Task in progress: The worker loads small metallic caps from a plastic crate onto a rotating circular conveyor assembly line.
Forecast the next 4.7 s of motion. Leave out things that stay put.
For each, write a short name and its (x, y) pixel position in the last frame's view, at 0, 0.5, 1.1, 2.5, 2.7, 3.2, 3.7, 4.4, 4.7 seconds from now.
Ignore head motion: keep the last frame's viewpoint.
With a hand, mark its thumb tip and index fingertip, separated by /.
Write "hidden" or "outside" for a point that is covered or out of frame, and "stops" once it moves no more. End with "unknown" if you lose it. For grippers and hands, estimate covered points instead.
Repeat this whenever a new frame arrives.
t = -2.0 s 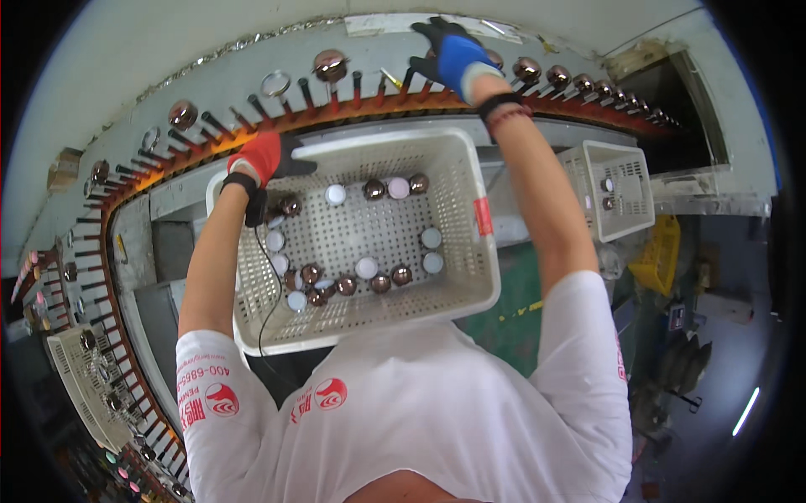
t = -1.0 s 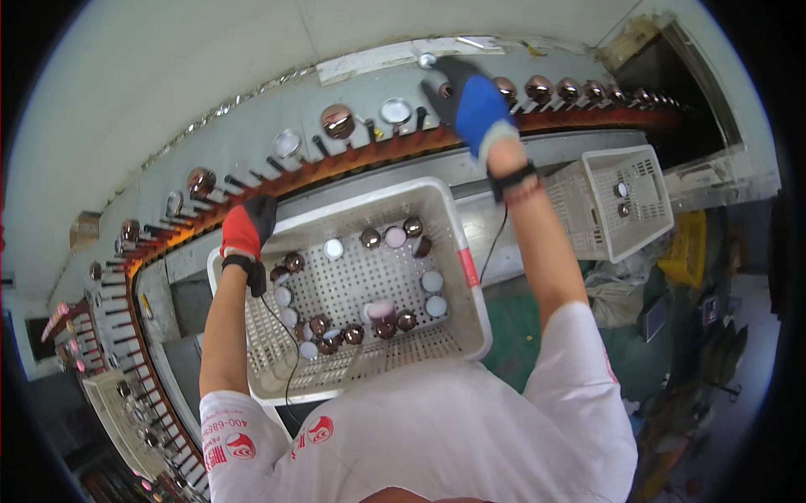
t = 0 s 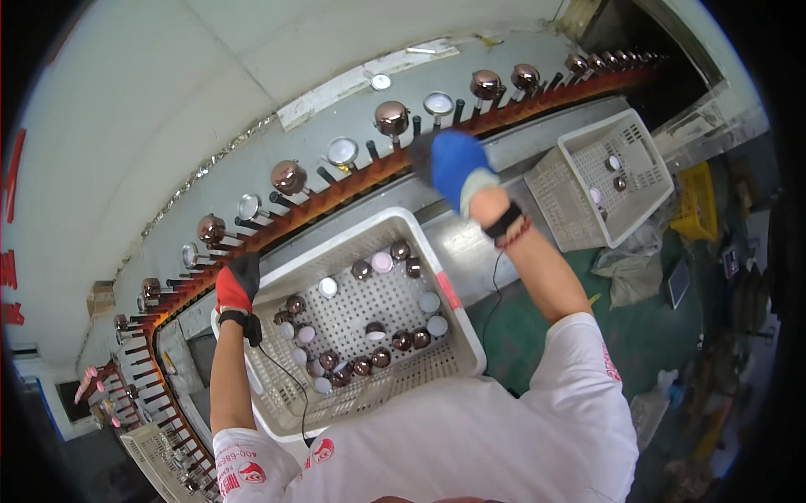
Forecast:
shiny copper cap: (486, 84) (467, 100) hidden hidden hidden hidden hidden hidden hidden
right hand: (417, 161)/(418, 159) (448, 89)/(454, 88) (442, 297)/(423, 269) (373, 121)/(376, 104) (387, 166)/(385, 160) (419, 107)/(422, 103) (457, 76)/(464, 80) (404, 122)/(408, 118) (419, 108)/(422, 85)

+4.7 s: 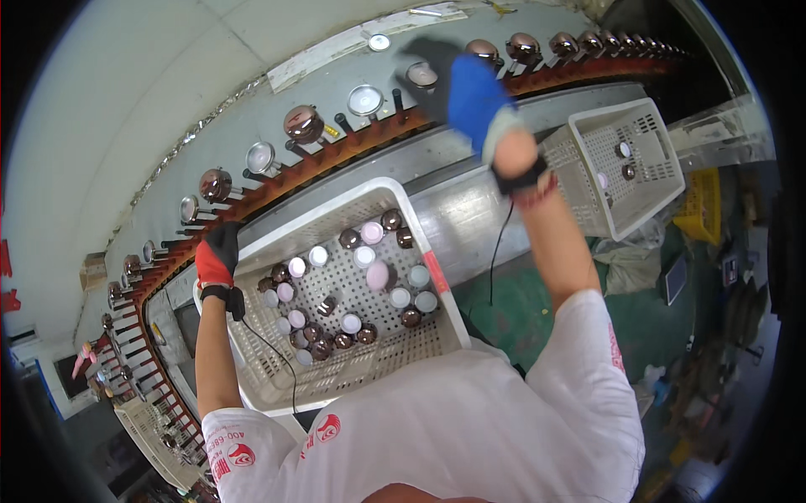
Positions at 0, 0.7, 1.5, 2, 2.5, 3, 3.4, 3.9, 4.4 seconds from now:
large white plastic crate: (338, 299) (338, 299) (338, 299) (334, 314) (323, 310) (303, 277) (284, 303) (278, 310) (267, 323)
left hand: (230, 227)/(231, 225) (238, 219)/(237, 218) (231, 239)/(230, 239) (221, 238)/(219, 241) (227, 342)/(193, 327) (212, 330)/(212, 329) (200, 357)/(204, 356) (195, 357)/(200, 362) (196, 371)/(186, 366)
right hand: (401, 79)/(407, 53) (480, 32)/(486, 31) (483, 51)/(488, 42) (456, 264)/(447, 231) (434, 343)/(433, 308) (389, 333)/(390, 291) (328, 317)/(334, 289) (281, 168)/(306, 129) (250, 115)/(261, 82)

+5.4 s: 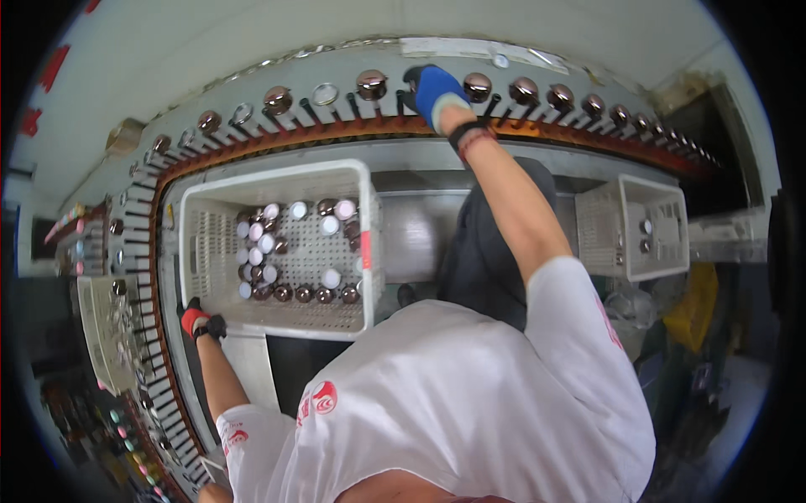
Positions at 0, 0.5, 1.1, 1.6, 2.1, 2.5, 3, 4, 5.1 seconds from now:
large white plastic crate: (280, 251) (314, 221) (302, 228) (288, 246) (291, 241) (298, 238) (287, 239) (290, 230) (285, 239)
shiny copper cap: hidden hidden hidden (523, 129) (523, 129) (523, 129) (460, 110) hidden hidden
left hand: (198, 315)/(188, 307) (216, 275)/(213, 274) (213, 276)/(204, 271) (274, 162)/(278, 148) (438, 113)/(434, 76) (357, 176)/(365, 162) (444, 111)/(442, 77) (443, 109)/(433, 89) (394, 124)/(401, 111)
right hand: (394, 101)/(392, 88) (530, 68)/(525, 55) (385, 217)/(371, 198) (353, 250)/(353, 246) (339, 258)/(339, 254) (348, 258)/(348, 251) (336, 264)/(332, 259) (334, 259)/(336, 254) (310, 280)/(309, 266)

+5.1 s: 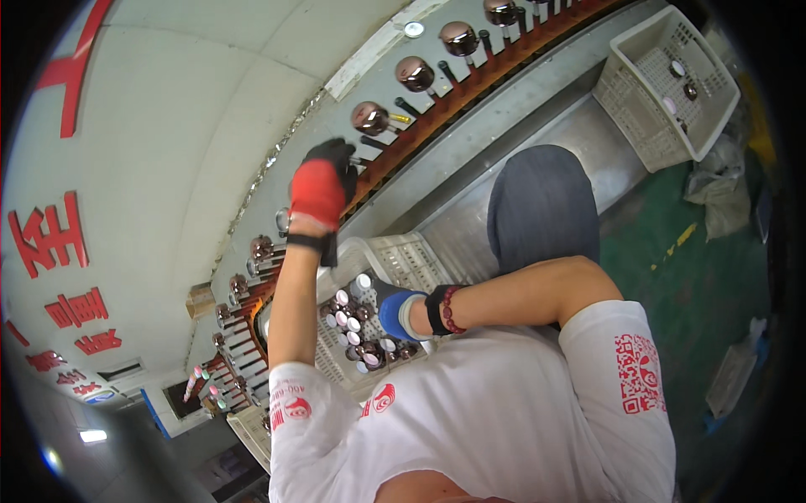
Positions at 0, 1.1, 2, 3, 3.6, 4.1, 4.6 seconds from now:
large white plastic crate: (363, 312) (360, 300) (358, 308) (375, 296) (366, 301) stops
left hand: (359, 164)/(356, 146) (358, 231)/(358, 206) (364, 200)/(357, 196) (380, 261)/(376, 247) (383, 121)/(379, 121) (368, 215)/(368, 192) (376, 135)/(370, 124)
right hand: (397, 341)/(393, 326) (393, 321)/(392, 316) (369, 310)/(362, 296) (381, 330)/(371, 322) (384, 345)/(373, 335) (359, 329)/(361, 314) (377, 289)/(367, 276)

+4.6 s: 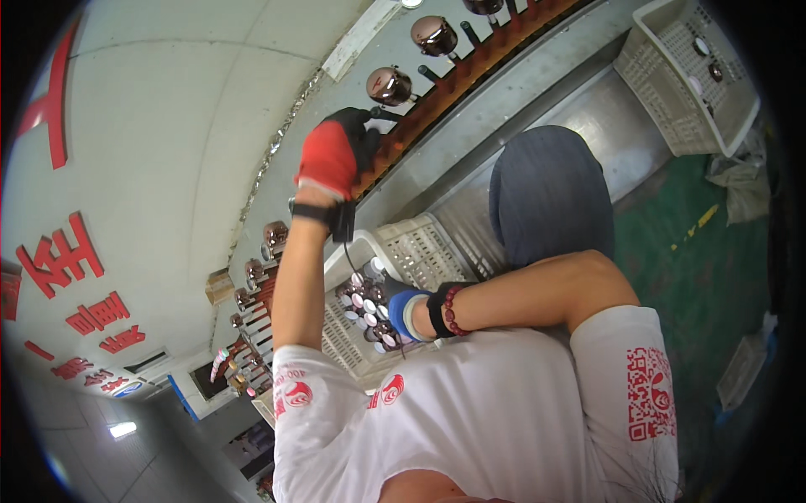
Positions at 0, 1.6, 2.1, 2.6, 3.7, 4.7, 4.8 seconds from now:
shiny copper cap: hidden hidden (468, 26) (403, 57) hidden hidden hidden
left hand: (374, 131)/(367, 119) (400, 87)/(380, 56) (382, 267)/(383, 248) (406, 69)/(392, 58) (403, 127)/(394, 110) (428, 41)/(406, 21) (433, 44)/(410, 34)
right hand: (393, 281)/(382, 268) (374, 327)/(362, 309) (384, 321)/(373, 323) (374, 293)/(364, 307) (397, 342)/(383, 331) (389, 327)/(377, 319) (379, 339)/(371, 324)

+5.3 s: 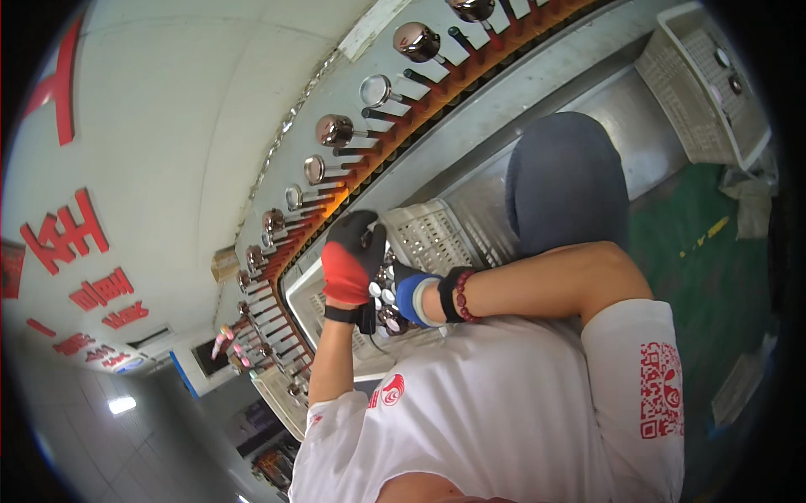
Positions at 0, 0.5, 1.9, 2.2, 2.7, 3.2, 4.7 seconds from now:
large white plastic crate: (382, 287) (379, 296) (369, 302) stops
shiny copper cap: hidden hidden (405, 79) (393, 147) (418, 161) (706, 125) hidden
left hand: (379, 228)/(374, 217) (336, 243)/(335, 239) (338, 218)/(338, 215) (339, 217)/(340, 213) (338, 216)/(341, 212) (359, 168)/(345, 147) (339, 215)/(339, 211)
right hand: (401, 321)/(391, 312) (414, 282)/(410, 278) (407, 92)/(385, 53) (395, 158)/(369, 128) (412, 185)/(392, 114) (687, 138)/(691, 114) (371, 240)/(353, 220)

